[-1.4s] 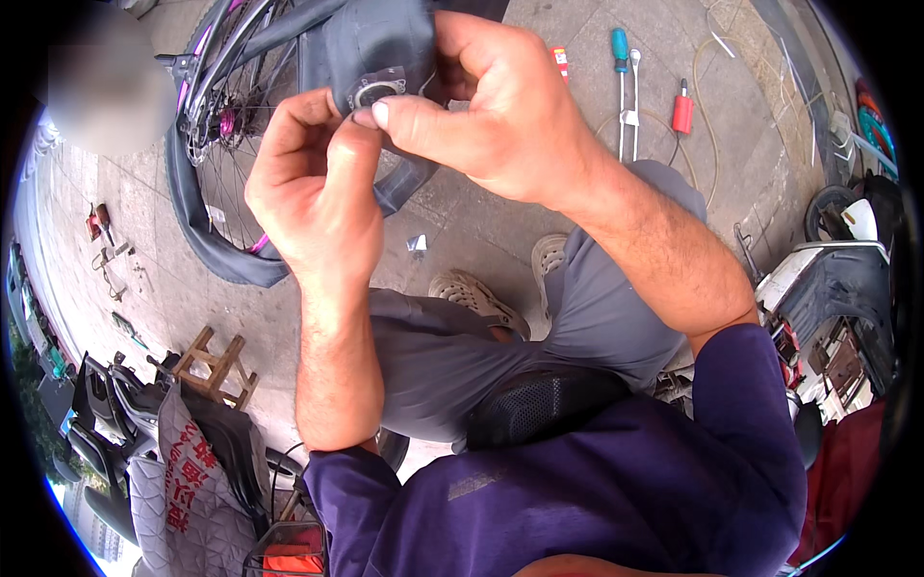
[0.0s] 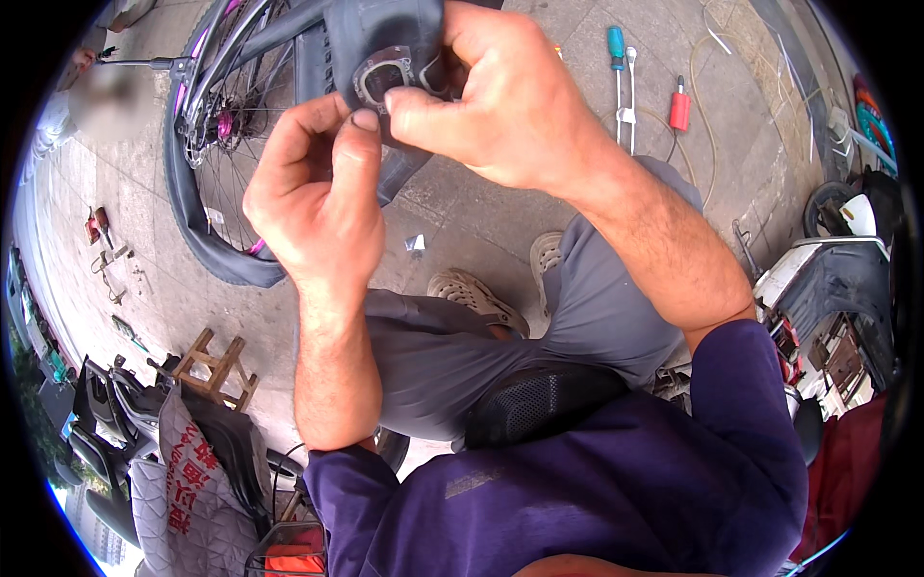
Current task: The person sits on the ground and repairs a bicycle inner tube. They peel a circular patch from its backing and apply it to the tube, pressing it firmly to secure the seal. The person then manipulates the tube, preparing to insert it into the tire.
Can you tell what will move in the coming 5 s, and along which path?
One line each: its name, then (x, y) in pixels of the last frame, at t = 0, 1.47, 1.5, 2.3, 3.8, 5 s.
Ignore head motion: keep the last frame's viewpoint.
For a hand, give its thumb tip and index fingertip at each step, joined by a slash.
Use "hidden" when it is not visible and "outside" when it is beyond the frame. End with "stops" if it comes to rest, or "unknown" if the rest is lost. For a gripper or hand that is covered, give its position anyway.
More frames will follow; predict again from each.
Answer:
black rubber inner tube: (378, 36) (382, 32) (383, 30) (399, 39) (368, 47) (371, 60)
clear plastic patch film: (384, 75) (389, 70) (391, 67) (401, 90) (361, 91) (359, 97)
left hand: (361, 117)/(356, 103) (377, 122)/(376, 105) (376, 122)/(375, 105) (389, 108)/(384, 87) (323, 119)/(275, 87) (364, 139)/(343, 126)
right hand: (404, 98)/(407, 70) (409, 75)/(425, 58) (409, 74)/(423, 55) (411, 82)/(426, 71) (422, 131)/(398, 115) (392, 142)/(389, 122)

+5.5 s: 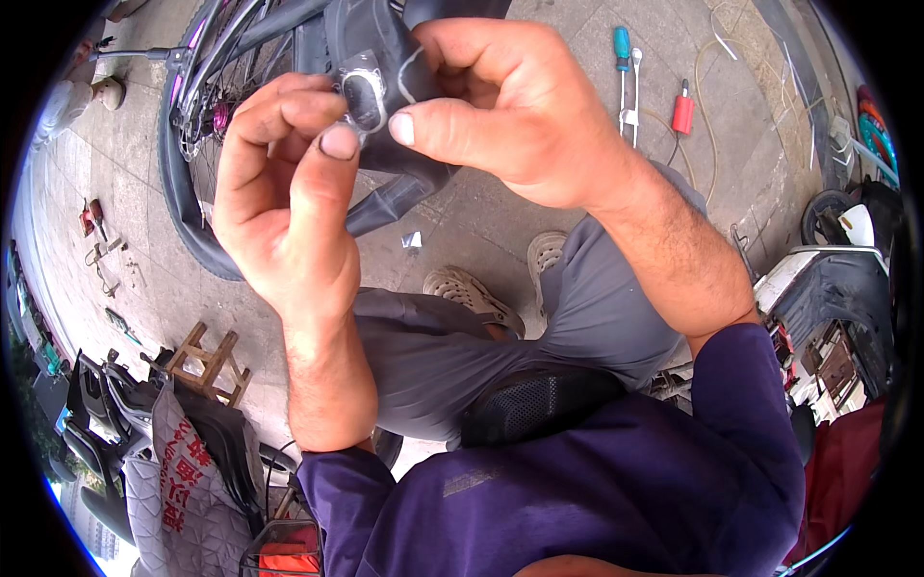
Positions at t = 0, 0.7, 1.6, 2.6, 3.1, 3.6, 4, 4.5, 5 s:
black rubber inner tube: (372, 50) (388, 65) (425, 48) (445, 103) (439, 99) (420, 100) (397, 102) (378, 55) (360, 66)
clear plastic patch film: (360, 94) (343, 103) (359, 132) hidden hidden hidden hidden hidden hidden
left hand: (338, 137)/(323, 107) (287, 93)/(293, 86) (386, 133)/(358, 106) (469, 273)/(470, 221) (441, 240)/(451, 203) (454, 290)/(447, 251) (415, 195)/(388, 191) (385, 103)/(353, 111) (335, 101)/(326, 89)
right hand: (405, 128)/(407, 130) (435, 132)/(406, 109) (434, 97)/(416, 88) (430, 38)/(401, 54) (401, 33)/(389, 38) (371, 76)/(372, 66) (384, 72)/(377, 60) (414, 96)/(414, 102) (394, 110)/(442, 74)

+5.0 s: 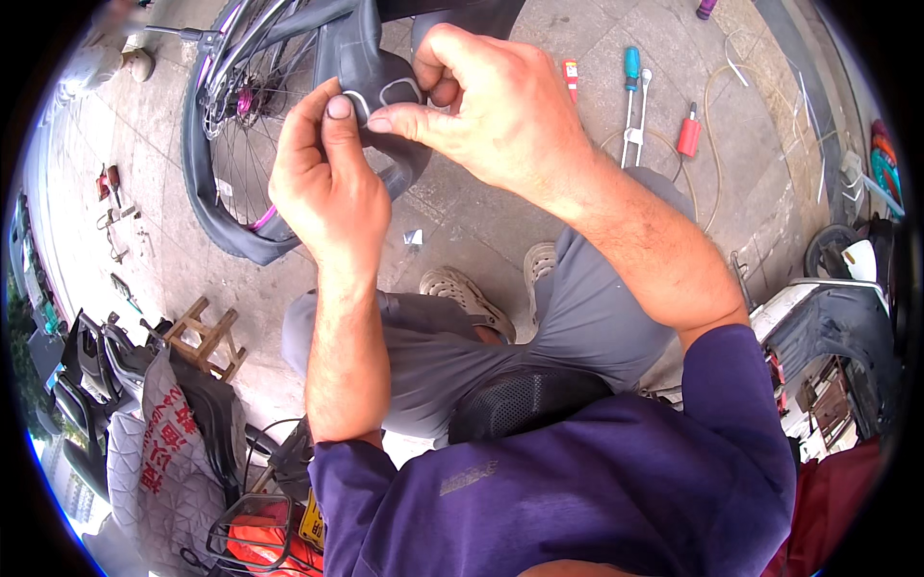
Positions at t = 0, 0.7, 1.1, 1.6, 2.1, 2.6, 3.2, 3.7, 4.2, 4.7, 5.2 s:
black rubber inner tube: (368, 69) (392, 54) (427, 77) (246, 194) (251, 275) (212, 140) (216, 87) (230, 149) (201, 151) (242, 221) (225, 151)
left hand: (344, 99)/(338, 87) (418, 127)/(376, 118) (439, 137)/(393, 134) (255, 208)/(247, 178) (230, 282)/(223, 246) (230, 168)/(234, 173) (226, 113)/(223, 141) (241, 164)/(243, 166) (206, 180)/(211, 206) (297, 370)/(265, 322) (308, 288)/(218, 170)
right hand: (395, 111)/(440, 81) (414, 111)/(447, 106) (446, 122)/(448, 125) (281, 179)/(311, 142) (235, 256)/(238, 222) (228, 156)/(244, 127) (219, 99)/(230, 71) (217, 158)/(230, 134) (343, 81)/(352, 62) (375, 10)/(409, 2) (347, 38)/(400, 10)

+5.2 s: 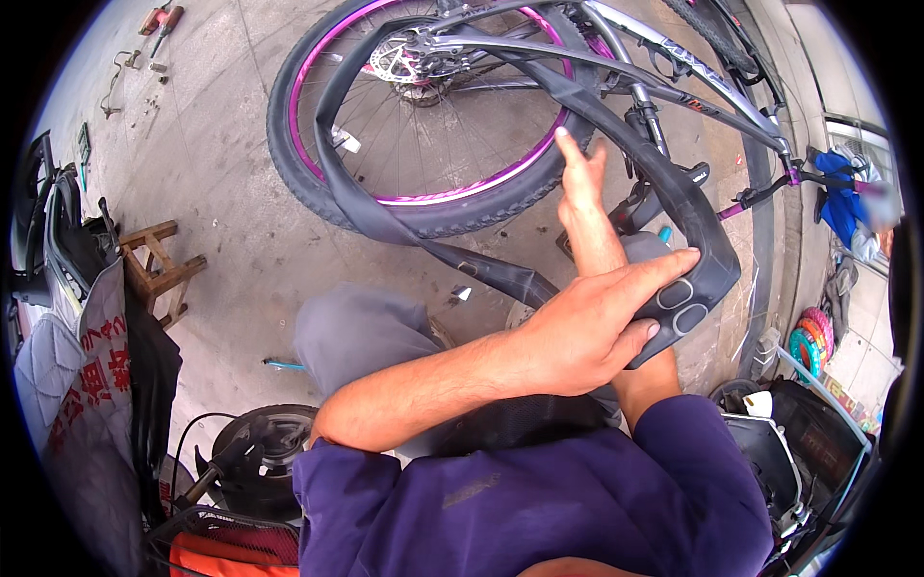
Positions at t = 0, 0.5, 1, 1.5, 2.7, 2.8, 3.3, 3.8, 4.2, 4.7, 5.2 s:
black rubber inner tube: (693, 245) (336, 111) (343, 157) (366, 136) (318, 117) (317, 120) (317, 144) (291, 192) (331, 187) (440, 153) (443, 266)
bicycle wheel with purple rim: (422, 89) (430, 86) (430, 86) (435, 76) (430, 88) (430, 90) (440, 87) (434, 82) (437, 94) stops
left hand: (645, 328)/(681, 245) (338, 158)/(317, 145) (328, 106)/(337, 103) (262, 84)/(283, 71) (194, 98)/(235, 66) (185, 108)/(225, 73) (189, 111)/(229, 73) (248, 120)/(271, 101) (347, 135)/(345, 121) (218, 128)/(214, 92) (359, 252)/(365, 222)
right hand: (564, 123)/(588, 126) (560, 63)/(561, 49) (435, 236)/(414, 198) (540, 177)/(523, 139) (418, 229)/(397, 200) (432, 229)/(409, 202) (566, 160)/(535, 130) (539, 178)/(521, 160) (392, 62)/(361, 30) (657, 193)/(644, 170) (532, 283)/(531, 262)

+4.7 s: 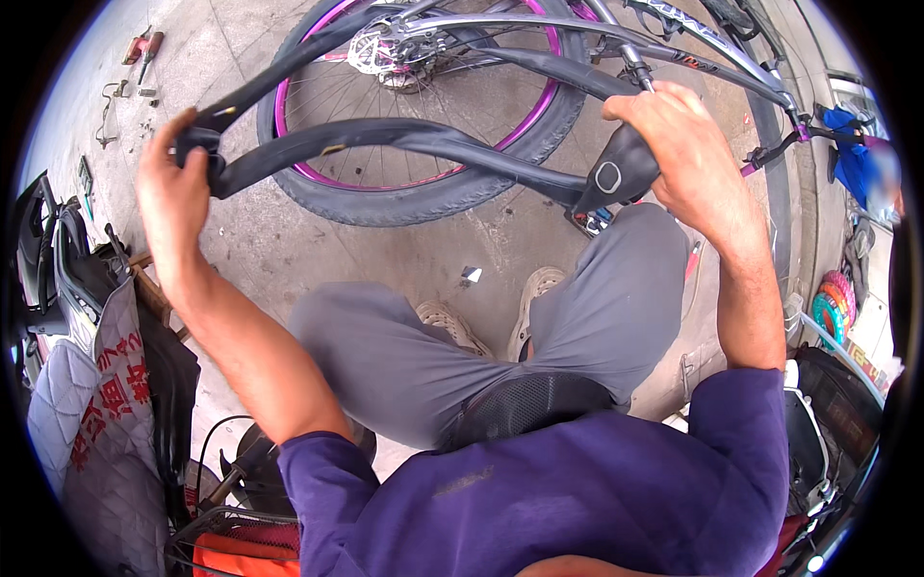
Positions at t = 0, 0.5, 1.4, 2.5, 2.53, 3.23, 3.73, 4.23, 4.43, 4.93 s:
black rubber inner tube: (411, 137) (436, 251) (485, 207) (415, 204) (422, 203) (468, 93) (376, 162) (390, 202) (389, 207) (405, 206)
left hand: (200, 147)/(191, 115) (353, 246)/(355, 216) (328, 197)/(337, 149) (400, 225)/(387, 189) (401, 235)/(393, 186) (314, 137)/(318, 120) (283, 137)/(295, 116) (219, 139)/(224, 122) (227, 147)/(231, 131) (260, 142)/(265, 123)
right hand: (650, 151)/(630, 127) (529, 259)/(526, 238) (697, 191)/(689, 183) (474, 197)/(440, 178) (489, 195)/(461, 184) (675, 51)/(661, 35) (458, 186)/(458, 143) (490, 5)/(500, 4) (481, 8)/(490, 9) outside/(486, 4)

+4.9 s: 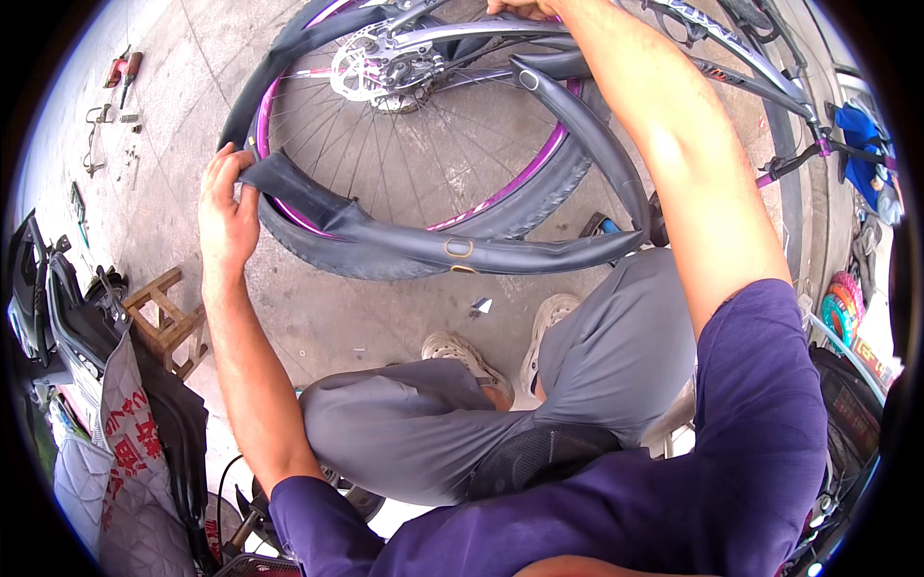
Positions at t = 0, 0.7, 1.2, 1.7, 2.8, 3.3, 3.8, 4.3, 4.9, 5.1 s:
black rubber inner tube: (411, 245) (389, 259) (393, 274) (404, 294) (374, 300) (376, 279) (454, 212) (429, 138) (430, 187) (429, 188)
left hand: (243, 182)/(246, 159) (182, 248)/(172, 235) (161, 323)/(163, 296) (169, 331)/(177, 301) (130, 369)/(126, 339) (162, 266)/(171, 242) (270, 267)/(267, 270) (368, 250)/(362, 219) (414, 300)/(409, 243) (394, 303)/(392, 304)
right hand: outside/(493, 3) outside/(494, 7) outside/(483, 0) outside/(504, 6) (471, 12)/(480, 7) (456, 186)/(414, 123) (630, 101)/(612, 79) (459, 153)/(445, 125) (497, 176)/(485, 161) (499, 182)/(486, 167)

